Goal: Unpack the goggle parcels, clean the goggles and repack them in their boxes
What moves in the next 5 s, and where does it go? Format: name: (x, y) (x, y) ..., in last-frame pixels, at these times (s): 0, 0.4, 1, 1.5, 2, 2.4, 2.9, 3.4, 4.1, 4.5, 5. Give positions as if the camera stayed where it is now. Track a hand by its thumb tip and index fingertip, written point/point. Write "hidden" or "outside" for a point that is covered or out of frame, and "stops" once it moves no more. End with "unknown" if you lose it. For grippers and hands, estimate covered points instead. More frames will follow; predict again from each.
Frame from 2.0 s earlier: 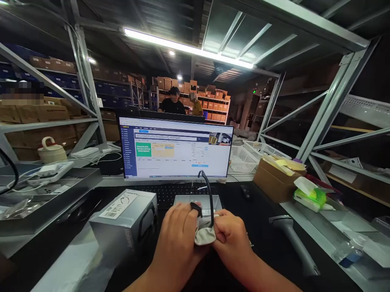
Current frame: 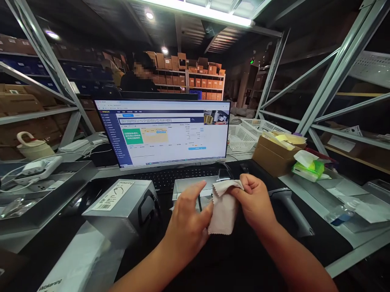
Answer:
black-framed clear goggles: (214, 188) (207, 192) (208, 189) (217, 186) (212, 193) (205, 187) (212, 205) (210, 203) (198, 192) (162, 169) (197, 176)
off-white cleaning cloth: (223, 207) (199, 221) (202, 209) (220, 207) (227, 208) (201, 210) (240, 190) (234, 210) (252, 171) (242, 198) (242, 198)
left hand: (206, 211)/(211, 203) (199, 214)/(200, 199) (198, 211)/(202, 201) (206, 215)/(210, 206) (211, 220)/(212, 209) (198, 208)/(201, 212) (196, 209)/(203, 209) (193, 211)/(206, 212) (188, 199)/(188, 193) (159, 175)/(159, 173) (196, 203)/(196, 185)
right hand: (227, 191)/(248, 198) (207, 215)/(221, 225) (210, 210)/(224, 215) (224, 194)/(240, 196) (226, 186)/(242, 192) (199, 218)/(218, 224) (236, 170)/(243, 174) (229, 205)/(242, 204) (249, 171)/(258, 171) (226, 185)/(221, 175) (226, 178)/(216, 172)

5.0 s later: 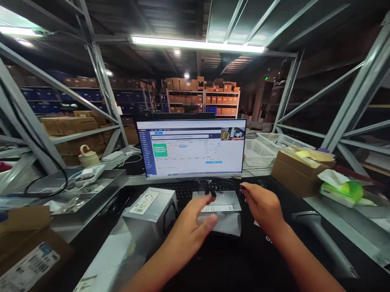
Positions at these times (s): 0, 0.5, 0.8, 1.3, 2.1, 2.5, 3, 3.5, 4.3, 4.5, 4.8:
black-framed clear goggles: (216, 188) (231, 196) (229, 200) (230, 199) (241, 158) (241, 155) (240, 156) (238, 158) (228, 190) (228, 198) (226, 201)
left hand: (216, 214)/(215, 198) (213, 220)/(220, 210) (213, 222)/(223, 212) (213, 217)/(219, 217) (211, 200)/(204, 191) (205, 199)/(199, 187) (205, 199)/(200, 186) (206, 201)/(200, 188) (203, 194)/(193, 185) (199, 197)/(190, 187) (200, 204)/(201, 196)
right hand: (244, 192)/(234, 186) (258, 184)/(251, 183) (254, 187)/(247, 185) (256, 186)/(248, 184) (257, 179)/(258, 177) (262, 181)/(262, 180) (262, 183)/(263, 182) (259, 184)/(260, 183) (255, 191)/(251, 192) (250, 193)/(245, 195) (251, 194)/(242, 192)

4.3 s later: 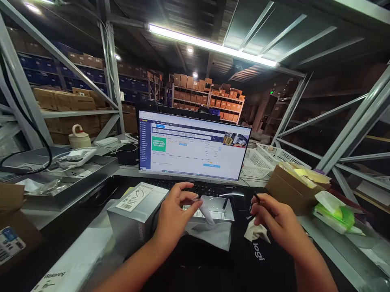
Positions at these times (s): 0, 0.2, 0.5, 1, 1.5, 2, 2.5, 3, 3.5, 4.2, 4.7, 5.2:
black-framed clear goggles: (227, 199) (226, 207) (224, 211) (215, 197) (264, 180) (259, 228) (242, 254) hidden hidden hidden hidden hidden
translucent white protective sleeve: (211, 233) (211, 233) (211, 233) (211, 233) (195, 227) (237, 233) (212, 228) (195, 236) (220, 227) (218, 220) (212, 229) (193, 219)
left hand: (200, 199)/(191, 187) (196, 202)/(189, 189) (197, 209)/(200, 201) (199, 203)/(188, 187) (232, 235)/(229, 231) (223, 229)/(218, 237) (233, 252)/(225, 268) (235, 260)/(231, 277) (195, 234)/(204, 208) (210, 244)/(209, 222) (213, 243)/(197, 230) (204, 234)/(195, 237)
right hand: (256, 205)/(251, 204) (250, 205)/(244, 206) (250, 206)/(240, 202) (232, 204)/(230, 204) (281, 187)/(275, 186) (285, 243)/(273, 242) (246, 259)/(236, 258) (223, 250)/(216, 258) (229, 229)/(226, 233) (231, 195)/(225, 198) (228, 208)/(227, 211) (211, 218)/(210, 225)

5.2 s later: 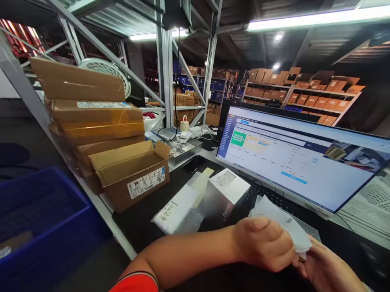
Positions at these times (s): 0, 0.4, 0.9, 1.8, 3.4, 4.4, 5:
translucent white protective sleeve: (282, 225) (317, 235) (374, 272) (389, 279) (339, 254) outside outside
grey pouch with blue drawstring: hidden hidden hidden (323, 258) (289, 268) (289, 244) (287, 245)
left hand: (297, 250)/(283, 245) (295, 249)/(301, 248) (290, 258)/(296, 264) (305, 240)/(317, 246) (284, 261)/(276, 245) (265, 254)/(281, 263) (277, 280)/(325, 270)
right hand: (304, 239)/(295, 244) (337, 250)/(341, 264) outside outside (378, 283)/(346, 253) outside outside

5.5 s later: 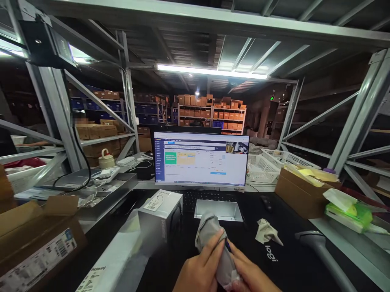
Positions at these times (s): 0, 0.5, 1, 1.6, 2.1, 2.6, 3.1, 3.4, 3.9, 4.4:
grey pouch with blue drawstring: (212, 242) (199, 235) (201, 242) (199, 239) (204, 240) (209, 243) (228, 213) (237, 217) (199, 273) (198, 280)
black zippered goggle case: (215, 270) (215, 270) (215, 270) (215, 270) (215, 270) (215, 270) (215, 270) (225, 287) (212, 284) (211, 268)
left hand: (208, 269)/(226, 240) (211, 281)/(231, 248) (199, 285)/(199, 275) (189, 291)/outside (183, 253)/(189, 273) (188, 251)/(194, 268) (206, 284)/(197, 244) outside outside outside
right hand: outside/(214, 260) (218, 254)/(216, 270) (226, 232)/(229, 245) (239, 212)/(247, 223) (245, 205)/(246, 209) (208, 247)/(205, 203) (226, 218)/(220, 192) (230, 219)/(239, 191) (215, 268)/(206, 263) outside/(203, 271)

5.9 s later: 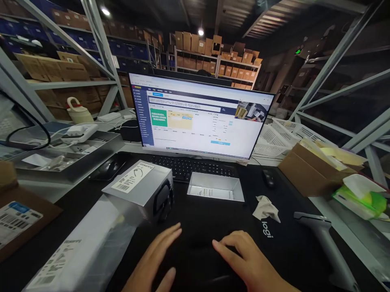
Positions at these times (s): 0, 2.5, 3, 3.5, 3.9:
black zippered goggle case: (200, 239) hidden hidden outside (266, 240)

